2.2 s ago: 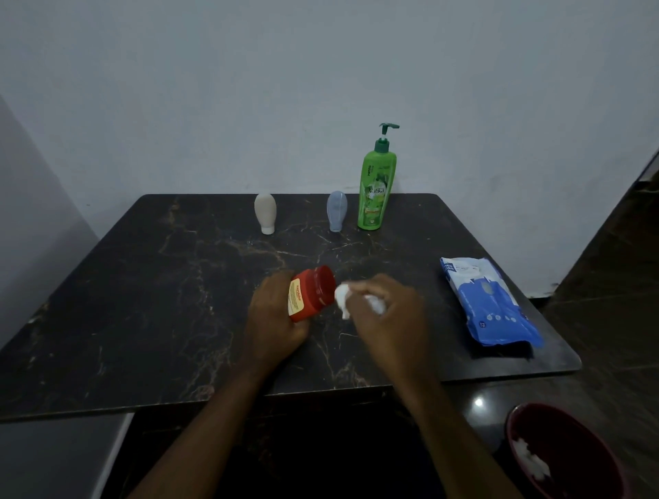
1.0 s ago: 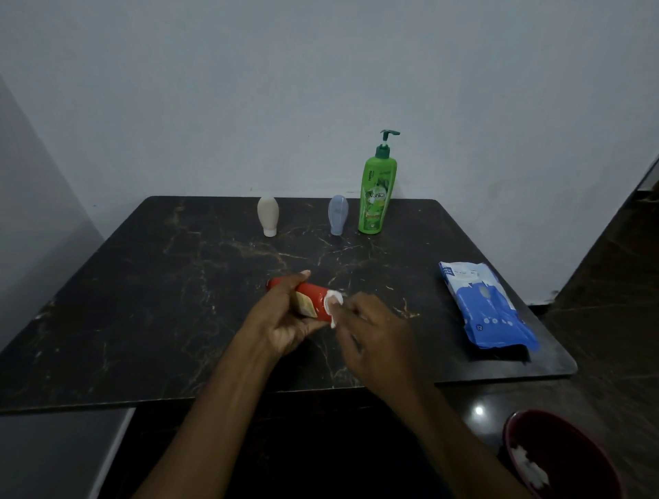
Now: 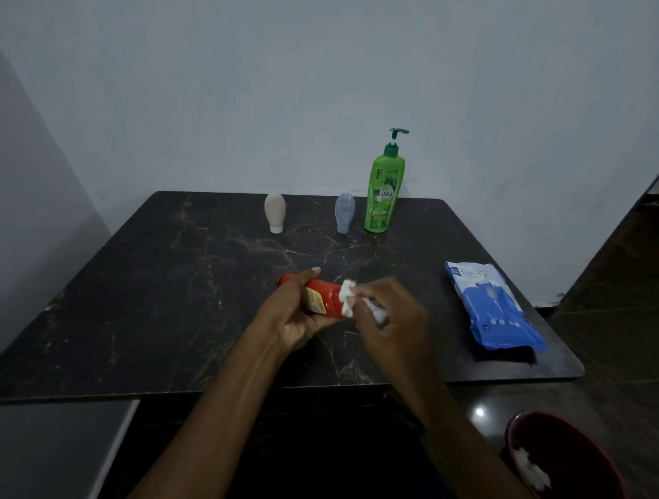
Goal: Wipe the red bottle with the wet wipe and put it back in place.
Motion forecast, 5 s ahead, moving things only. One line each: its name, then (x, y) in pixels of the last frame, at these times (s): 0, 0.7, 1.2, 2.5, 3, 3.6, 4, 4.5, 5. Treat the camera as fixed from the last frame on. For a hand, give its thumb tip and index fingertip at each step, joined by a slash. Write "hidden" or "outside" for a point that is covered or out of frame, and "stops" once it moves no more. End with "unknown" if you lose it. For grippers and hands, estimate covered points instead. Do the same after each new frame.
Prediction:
red shampoo bottle: (314, 295) (312, 297) (318, 296) (318, 300) (320, 298) (321, 301) (325, 303) (301, 250) (310, 214)
white wet wipe: (356, 300) (343, 304) (355, 318) (366, 314) (366, 314) (371, 327) (373, 313) (397, 294) (373, 266)
left hand: (331, 275)/(323, 287) (342, 282)/(334, 294) (337, 276)/(324, 289) (335, 279)/(319, 289) (337, 278)/(325, 290) (341, 282)/(325, 292) (348, 285)/(340, 298) (332, 251)/(292, 233) (335, 220)/(302, 199)
right hand: (355, 300)/(355, 290) (345, 310)/(340, 297) (362, 325)/(354, 315) (373, 316)/(362, 304) (360, 310)/(356, 300) (363, 318)/(357, 315) (359, 306)/(363, 297) (395, 287)/(399, 274) (371, 262)/(372, 254)

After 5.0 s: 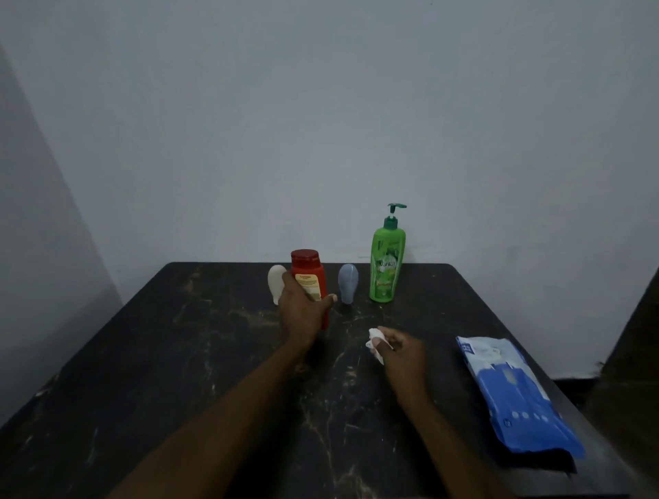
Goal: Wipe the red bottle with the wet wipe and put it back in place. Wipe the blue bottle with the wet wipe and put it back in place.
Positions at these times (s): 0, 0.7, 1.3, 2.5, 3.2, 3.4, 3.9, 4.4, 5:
red shampoo bottle: (310, 288) (315, 269) stops
white wet wipe: (377, 343) (378, 310) stops
small white bottle: (276, 283) (276, 283) (276, 283) (276, 283) (301, 286) (294, 287) (277, 280) stops
left hand: (335, 295)/(302, 275) (333, 277)/(307, 261) (368, 280)/(359, 253) (333, 307)/(333, 297) (304, 290)/(305, 281) (290, 297)/(287, 288) (290, 296)/(273, 290) (293, 297)/(271, 295) (350, 293)/(355, 260)
right hand: (374, 339)/(375, 329) (376, 306)/(376, 305) stops

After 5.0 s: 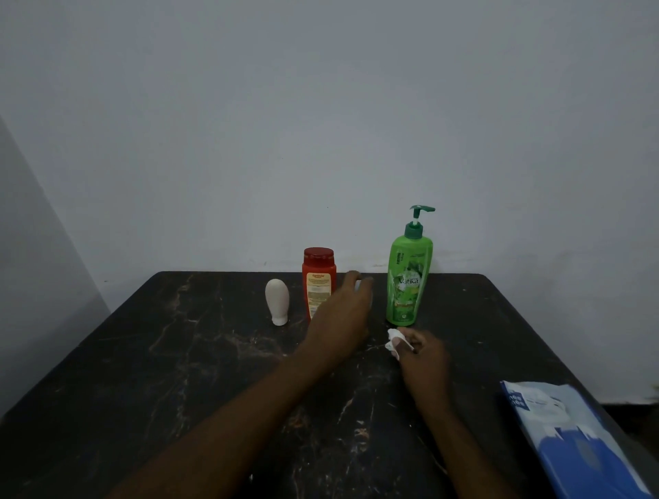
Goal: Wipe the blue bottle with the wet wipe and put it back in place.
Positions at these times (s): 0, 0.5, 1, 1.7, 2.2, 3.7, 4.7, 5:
white wet wipe: (396, 341) (400, 338) (410, 391) outside (405, 481) (366, 491) (400, 479) (382, 485)
small blue bottle: (359, 291) (367, 310) (344, 438) outside outside (343, 497) outside outside
left hand: (361, 319)/(368, 277) (370, 319)/(367, 293) (325, 407)/(328, 406) (364, 472)/(355, 442) (338, 494)/(337, 440) (342, 495)/(332, 470) outside/(328, 488) outside/(329, 483)
right hand: (397, 338)/(395, 330) (400, 334)/(400, 329) (409, 385)/(409, 372) outside/(377, 493) (403, 473)/(405, 457) (363, 483)/(355, 478) (393, 465)/(390, 449) (376, 472)/(365, 455)

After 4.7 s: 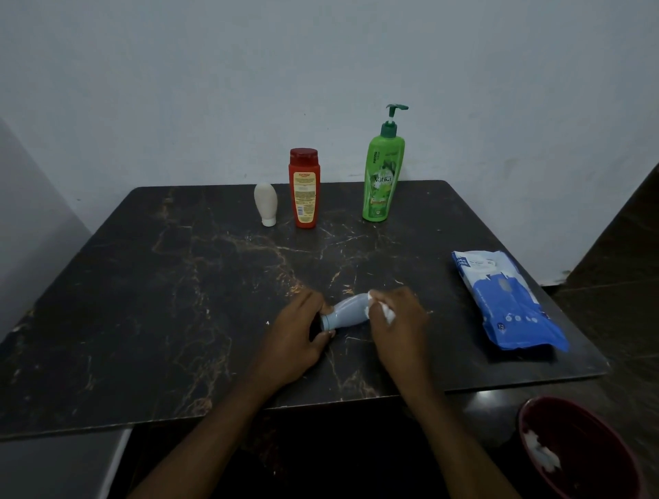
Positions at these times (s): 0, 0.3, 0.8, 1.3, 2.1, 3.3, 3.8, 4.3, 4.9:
white wet wipe: (379, 309) (367, 312) (363, 313) (345, 319) (342, 323) (349, 326) (372, 316) (381, 313) (360, 312)
small blue bottle: (348, 312) (345, 315) (342, 316) (339, 316) (328, 316) (338, 316) (345, 316) (348, 315) (340, 319)
left hand: (334, 333)/(329, 317) (329, 333)/(329, 315) (329, 333)/(329, 315) (332, 334)/(328, 314) (336, 323)/(330, 308) (329, 332)/(331, 314) (334, 333)/(334, 299) (337, 335)/(334, 310) (336, 336)/(333, 314)
right hand: (374, 301)/(372, 292) (363, 304)/(354, 296) (357, 304)/(350, 293) (350, 314)/(345, 315) (344, 318)/(334, 313) (346, 323)/(338, 314) (369, 309)/(366, 302) (380, 306)/(377, 297) (358, 310)/(352, 299)

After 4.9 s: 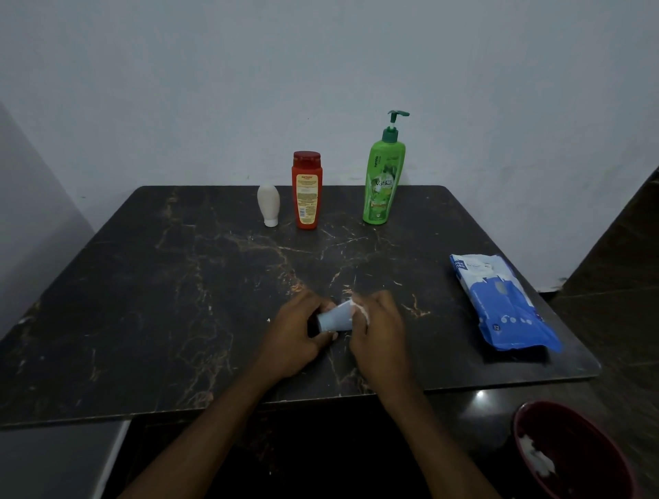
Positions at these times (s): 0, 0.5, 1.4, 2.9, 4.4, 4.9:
white wet wipe: (359, 310) (337, 315) (377, 304) (352, 323) (358, 311) (358, 318)
small blue bottle: (340, 317) (330, 323) (349, 313) (326, 298) (327, 316) (326, 315)
left hand: (336, 333)/(333, 312) (332, 334)/(327, 320) (332, 331)/(334, 315) (326, 304)/(320, 285) (334, 330)/(336, 307) (335, 329)/(337, 304)
right hand: (358, 308)/(352, 297) (343, 317)/(335, 314) (378, 302)/(367, 293) (343, 308)/(339, 307) (350, 308)/(348, 307) (346, 313)/(346, 311)

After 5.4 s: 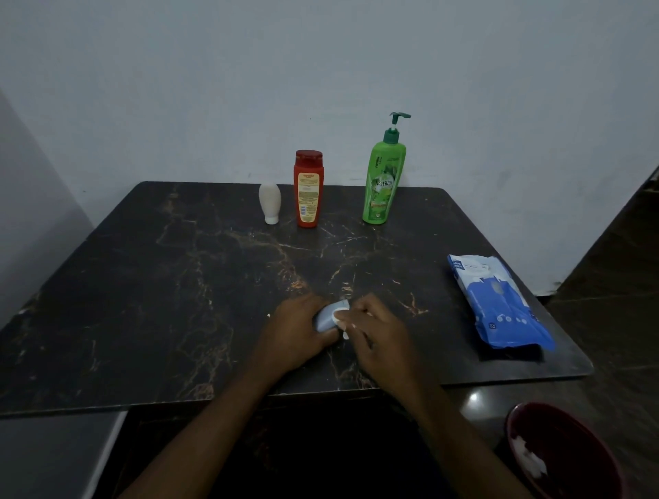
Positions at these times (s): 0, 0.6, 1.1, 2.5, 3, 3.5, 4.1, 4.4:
white wet wipe: (341, 319) (339, 311) (338, 332) (354, 300) (359, 307) (372, 290) (386, 242) (388, 241)
small blue bottle: (328, 316) (327, 318) (327, 308) (322, 307) (331, 313) (340, 271) (353, 196) (350, 200)
left hand: (342, 326)/(336, 307) (340, 327)/(329, 312) (336, 314)/(319, 310) (328, 309)/(322, 305) (352, 332)/(333, 305) (329, 267)/(327, 255) (346, 180)/(355, 174) (345, 183)/(351, 180)
right hand: (346, 320)/(336, 316) (348, 320)/(335, 307) (346, 328)/(335, 331) (412, 300)/(424, 305) (349, 297)/(348, 298) (367, 283)/(364, 281) (384, 234)/(382, 238) (388, 236)/(384, 234)

